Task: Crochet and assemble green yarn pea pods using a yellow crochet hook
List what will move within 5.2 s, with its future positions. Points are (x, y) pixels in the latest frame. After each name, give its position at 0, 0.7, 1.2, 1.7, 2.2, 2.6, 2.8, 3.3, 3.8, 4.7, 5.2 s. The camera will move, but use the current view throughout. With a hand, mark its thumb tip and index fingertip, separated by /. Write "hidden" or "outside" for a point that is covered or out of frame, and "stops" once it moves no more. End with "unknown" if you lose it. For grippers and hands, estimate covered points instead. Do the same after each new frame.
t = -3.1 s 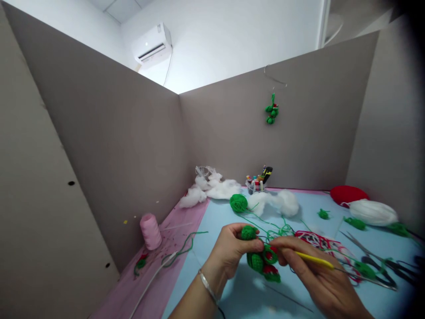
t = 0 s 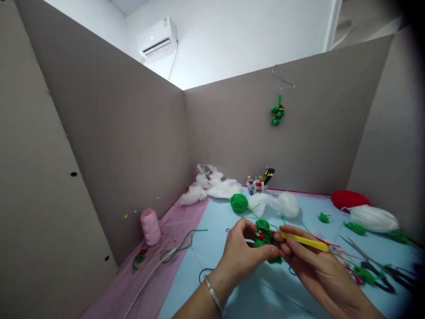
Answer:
yellow crochet hook: (307, 242) (313, 238) (311, 237) (312, 243) (312, 242) (309, 247) (307, 243) (313, 245) (316, 247) (293, 262) (305, 246)
green and red crocheted pod cluster: (266, 241) (261, 246) (262, 248) (260, 249) (263, 253) (258, 250) (257, 249) (256, 249) (258, 252) (253, 262) (262, 260)
single green crocheted pod: hidden hidden hidden hidden hidden hidden hidden hidden hidden (280, 261) (266, 238)
right hand: (288, 237)/(281, 228) (292, 237)/(284, 233) (290, 233)/(283, 231) (289, 237)/(277, 236) (288, 236)/(281, 231) (282, 240)/(272, 234) (286, 239)/(274, 232) (288, 238)/(280, 234) (288, 240)/(279, 234) (283, 262)/(285, 256) (283, 235)/(277, 231)

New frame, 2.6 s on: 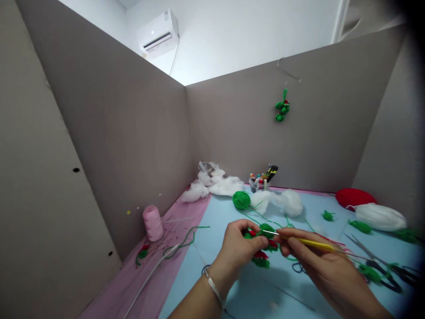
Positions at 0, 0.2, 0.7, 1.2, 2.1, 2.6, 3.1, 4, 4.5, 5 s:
yellow crochet hook: (315, 245) (312, 241) (318, 242) (321, 244) (296, 259) (310, 243) (330, 252) (330, 239) (325, 236) (323, 240)
green and red crocheted pod cluster: (261, 247) (260, 246) (259, 246) (261, 249) (256, 259) (265, 257) (271, 260) (275, 263) (265, 261) (267, 261)
single green crocheted pod: hidden hidden hidden hidden (283, 258) (269, 235) (273, 239) (293, 244) (300, 252) (291, 253)
left hand: (278, 240)/(260, 235) (273, 238)/(259, 233) (269, 237)/(258, 233) (269, 240)/(263, 234) (264, 247)/(259, 239) (284, 247)/(279, 239) (284, 253)/(284, 239) (294, 266)/(273, 232) (275, 250)/(272, 239) (277, 251)/(272, 237)
right hand: (286, 237)/(276, 231) (290, 236)/(278, 229) (292, 235)/(284, 231) (292, 237)/(283, 231) (286, 259)/(288, 253) (287, 232)/(280, 228) (292, 240)/(282, 236) (295, 229)/(289, 227) (302, 234)/(296, 239) (301, 244)/(298, 243)

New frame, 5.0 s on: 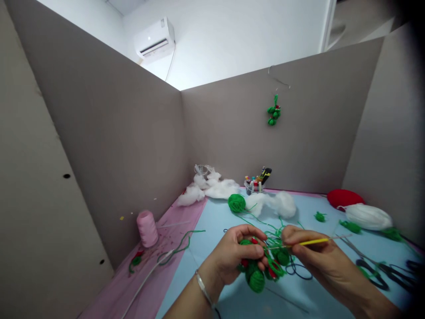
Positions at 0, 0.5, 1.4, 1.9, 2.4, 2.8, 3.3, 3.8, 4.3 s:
yellow crochet hook: (312, 242) (305, 248) (310, 247) (314, 245) (314, 243) (314, 241) (306, 243) stops
green and red crocheted pod cluster: (259, 265) (261, 268) (262, 235) (264, 237) (268, 242) (267, 241) (263, 246) (272, 267) (265, 251)
left hand: (269, 254)/(265, 241) (271, 256)/(270, 246) (269, 246)/(259, 236) (267, 237)/(254, 238) (259, 230)/(256, 233) (259, 230)/(257, 230) (265, 239)/(266, 240) (280, 255)/(275, 254) (267, 245)/(264, 241)
right hand: (292, 247)/(289, 245) (285, 252)/(286, 250) (278, 240)/(281, 231) (284, 242)/(288, 234) (285, 239)/(286, 231) (289, 240)/(289, 231) (285, 238)/(282, 234) (287, 245)/(286, 242) (289, 240)/(287, 233)

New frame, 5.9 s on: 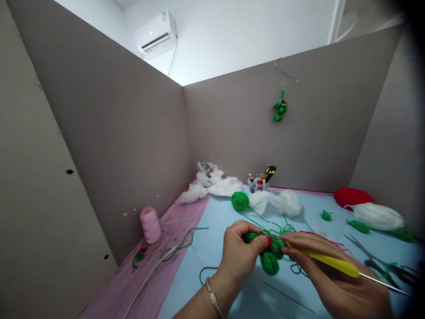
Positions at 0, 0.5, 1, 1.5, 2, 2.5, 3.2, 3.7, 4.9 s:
yellow crochet hook: (330, 261) (334, 265) (330, 264) (330, 265) (331, 267) (331, 284) (339, 290) (337, 285) (330, 287)
right hand: (289, 249)/(287, 243) (290, 250)/(287, 245) (290, 251)/(287, 246) (290, 252)/(286, 246) (290, 252)/(286, 248) (293, 263)/(279, 256) (295, 264)/(279, 254) (292, 262)/(278, 250) (291, 264)/(274, 254)

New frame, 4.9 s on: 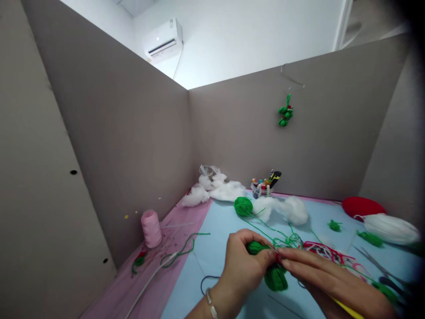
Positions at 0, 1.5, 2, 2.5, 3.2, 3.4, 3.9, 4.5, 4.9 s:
yellow crochet hook: (345, 308) (340, 290) (338, 291) (338, 292) (335, 240) (332, 243) (337, 250) (329, 250) (333, 251)
green and red crocheted pod cluster: (272, 264) (285, 277) (281, 271) (278, 268) (278, 270) (280, 271) (283, 275) (286, 281) (285, 272)
left hand: (275, 255)/(272, 251) (279, 263)/(271, 253) (288, 270)/(274, 251) (283, 269)/(277, 255) (278, 262)/(276, 254) (279, 264)/(277, 253) (283, 265)/(280, 257) (288, 272)/(288, 264) (287, 270)/(280, 253)
right hand: (301, 279)/(282, 267) (297, 267)/(284, 257) (296, 265)/(283, 257) (296, 267)/(282, 257) (311, 241)/(306, 245) (308, 242)/(303, 240) (316, 245)/(308, 246) (314, 247)/(305, 251) (302, 252)/(295, 250)

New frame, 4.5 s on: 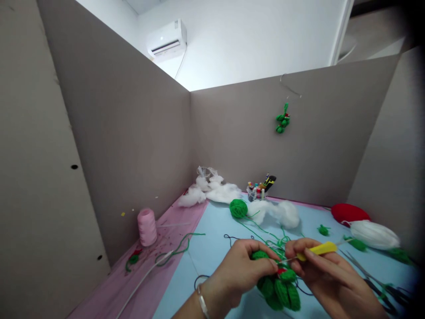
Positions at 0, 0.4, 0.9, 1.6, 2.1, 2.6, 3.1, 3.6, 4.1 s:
yellow crochet hook: (317, 251) (321, 252) (316, 264) (312, 283) (316, 263) (308, 260) stops
green and red crocheted pod cluster: (278, 279) (276, 271) (267, 265) (271, 273) (276, 274) (275, 269) stops
left hand: (279, 271)/(280, 263) (279, 269)/(273, 253) (265, 260)/(263, 240) (276, 271)/(258, 241) (275, 276)/(260, 241) (274, 258)/(259, 238) (271, 258)/(259, 236) (271, 266)/(261, 238) (274, 269)/(262, 235)
right hand: (305, 248)/(296, 251) (294, 252)/(287, 250) (285, 255)/(280, 247) (275, 271)/(278, 263) (287, 253)/(285, 247) (287, 250)/(285, 242) (285, 249)/(283, 242) (286, 249)/(282, 244) (288, 246)/(281, 244)

